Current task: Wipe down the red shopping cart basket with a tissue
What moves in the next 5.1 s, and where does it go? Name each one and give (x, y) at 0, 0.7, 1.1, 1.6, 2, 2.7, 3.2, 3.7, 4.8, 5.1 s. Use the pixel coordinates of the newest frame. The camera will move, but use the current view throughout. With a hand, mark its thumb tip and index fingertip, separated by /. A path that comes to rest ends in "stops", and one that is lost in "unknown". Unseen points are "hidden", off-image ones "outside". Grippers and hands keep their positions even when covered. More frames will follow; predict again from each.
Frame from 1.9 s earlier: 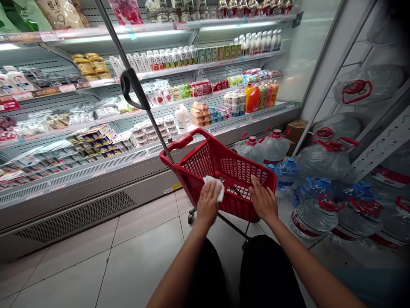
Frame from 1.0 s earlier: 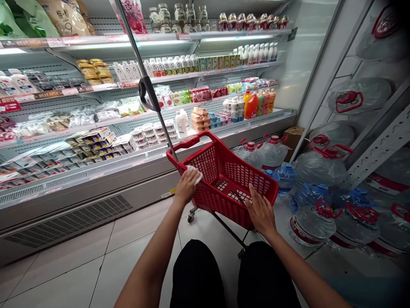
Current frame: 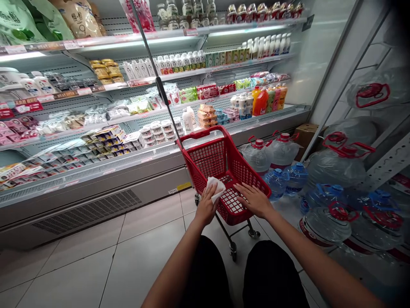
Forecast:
red shopping cart: (223, 175) (222, 178) (222, 179) (227, 180) (230, 182) (231, 186) (237, 187) (236, 187) (228, 179) (229, 182)
white tissue: (215, 187) (199, 200) (219, 212) (193, 204) (195, 205) (210, 197) (221, 195) (216, 196) (216, 209) (218, 217)
left hand: (219, 199)/(223, 189) (204, 214)/(206, 200) (229, 229)/(229, 212) (199, 214)/(199, 199) (201, 219)/(201, 203) (215, 212)/(217, 197) (226, 210)/(228, 193) (220, 209)/(224, 194) (220, 223)/(223, 205) (218, 232)/(225, 216)
right hand: (237, 199)/(233, 187) (226, 210)/(220, 192) (221, 212)/(215, 196) (224, 201)/(223, 182) (229, 201)/(223, 185) (226, 205)/(228, 191) (251, 186)/(246, 180) (249, 187)/(243, 172) (224, 192)/(219, 179) (237, 196)/(230, 178)

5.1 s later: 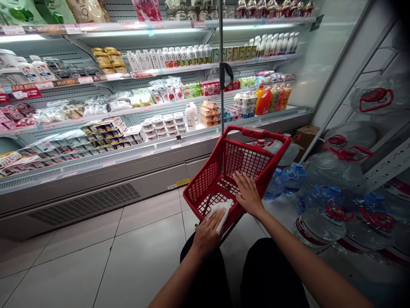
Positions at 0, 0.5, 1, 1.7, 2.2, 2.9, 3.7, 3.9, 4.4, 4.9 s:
white tissue: (221, 212) (196, 201) (227, 213) (217, 203) (235, 214) (246, 212) (243, 191) (238, 190) (188, 166) (226, 184)
left hand: (220, 226)/(227, 211) (194, 213)/(200, 199) (227, 230)/(235, 215) (217, 218)/(223, 205) (231, 229)/(243, 217) (249, 221)/(252, 213) (239, 206)/(248, 194) (232, 205)/(243, 193) (190, 180)/(194, 167) (222, 198)/(231, 187)
right hand: (239, 192)/(234, 174) (241, 189)/(231, 172) (241, 192)/(238, 175) (237, 195)/(243, 180) (239, 201)/(242, 184) (251, 199)/(250, 182) (263, 191)/(266, 175) (258, 192)/(260, 179) (255, 192)/(257, 179) (246, 206)/(244, 187)

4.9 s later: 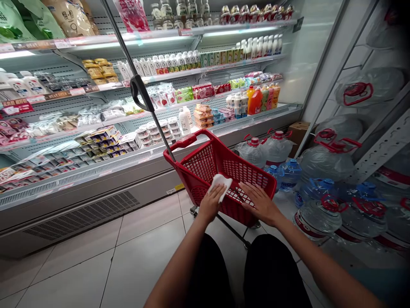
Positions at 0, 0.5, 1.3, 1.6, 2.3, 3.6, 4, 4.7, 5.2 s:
red shopping cart: (222, 176) (215, 171) (217, 171) (218, 174) (226, 177) (238, 179) (234, 178) (226, 174) (221, 175)
white tissue: (221, 185) (231, 192) (198, 185) (206, 198) (225, 224) (246, 209) (254, 173) (233, 206) (234, 204)
left hand: (219, 199)/(226, 187) (231, 208)/(236, 194) (203, 197)/(204, 185) (210, 215)/(213, 199) (228, 223)/(235, 219) (213, 198)/(213, 187) (207, 194)/(209, 185) (208, 197)/(208, 186) (209, 200)/(208, 185)
right hand: (242, 205)/(239, 187) (233, 205)/(233, 193) (228, 218)/(230, 195) (219, 230)/(221, 203) (228, 224)/(216, 207) (251, 222)/(238, 212) (259, 180)/(255, 170) (239, 219)/(227, 209) (232, 214)/(222, 206)

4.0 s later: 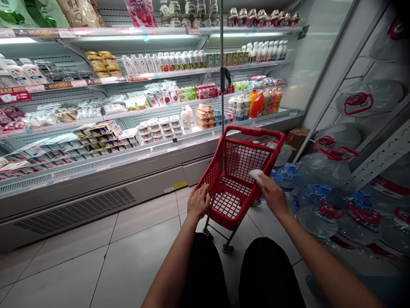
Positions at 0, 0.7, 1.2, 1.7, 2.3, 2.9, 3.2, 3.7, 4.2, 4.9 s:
red shopping cart: (236, 180) (228, 175) (224, 175) (223, 176) (218, 175) (221, 179) (224, 180) (222, 180) (219, 183) (219, 181)
white tissue: (257, 175) (234, 207) (235, 206) (232, 198) (235, 180) (230, 186) (253, 176) (270, 163) (255, 177) (270, 161)
left hand: (208, 194)/(210, 185) (209, 197)/(209, 186) (210, 200)/(210, 185) (194, 193)/(195, 181) (222, 210)/(211, 191) (194, 203)/(189, 190) (200, 198)/(195, 188) (211, 205)/(217, 194) (230, 204)/(231, 189) (234, 205)/(232, 187)
right hand: (262, 183)/(258, 172) (240, 221)/(229, 210) (233, 215)/(223, 207) (239, 208)/(227, 202) (241, 189)/(229, 182) (236, 197)/(222, 188) (256, 190)/(243, 178) (279, 175)/(265, 163) (263, 187)/(247, 177) (279, 175)/(265, 162)

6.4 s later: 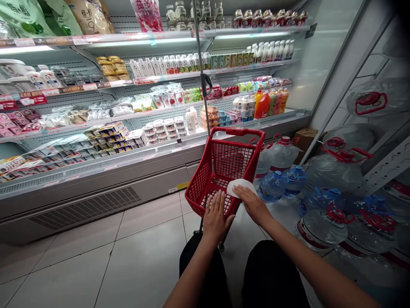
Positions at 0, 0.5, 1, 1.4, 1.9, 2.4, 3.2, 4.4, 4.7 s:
red shopping cart: (224, 175) (232, 174) (234, 173) (235, 177) (233, 179) (240, 184) (241, 184) (231, 176) (228, 175)
white tissue: (240, 187) (253, 189) (251, 204) (267, 209) (274, 206) (289, 202) (286, 198) (267, 204) (261, 210)
left hand: (235, 215)/(226, 193) (225, 209)/(225, 186) (238, 207)/(234, 187) (259, 231)/(255, 200) (254, 218)/(250, 189) (228, 194)/(226, 177) (234, 197)/(232, 182) (241, 198)/(232, 181) (227, 192)/(215, 178)
right hand: (245, 199)/(231, 189) (261, 201)/(250, 189) (255, 222)/(244, 206) (269, 222)/(259, 207) (269, 220)/(265, 203) (279, 208)/(276, 192) (281, 206)/(273, 191) (266, 217)/(256, 199) (274, 226)/(257, 214)

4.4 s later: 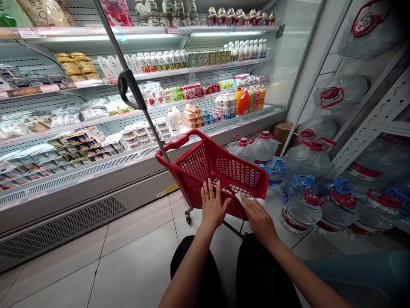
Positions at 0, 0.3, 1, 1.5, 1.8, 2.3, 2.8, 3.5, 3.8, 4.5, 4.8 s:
red shopping cart: (215, 176) (212, 175) (212, 172) (205, 175) (201, 179) (201, 178) (208, 177) (210, 179) (207, 179) stops
white tissue: (250, 200) (246, 206) (241, 202) (220, 208) (216, 189) (204, 197) (220, 184) (250, 159) (263, 141) (273, 131) (244, 154)
left hand: (226, 197)/(217, 181) (212, 192)/(201, 179) (224, 214)/(217, 195) (220, 209)/(210, 191) (205, 216)/(196, 198) (199, 214)/(187, 198) (199, 211)/(189, 196) (199, 211)/(190, 195) (199, 211)/(191, 196) (202, 212)/(194, 197) (204, 214)/(195, 198)
right hand: (250, 212)/(240, 197) (258, 220)/(242, 211) (248, 213)/(235, 204) (223, 221)/(210, 215) (224, 196)/(212, 193) (214, 206)/(200, 202) (227, 194)/(214, 188) (257, 164)/(245, 156) (277, 140)/(273, 133) (271, 138)/(271, 134) (243, 167)/(240, 155)

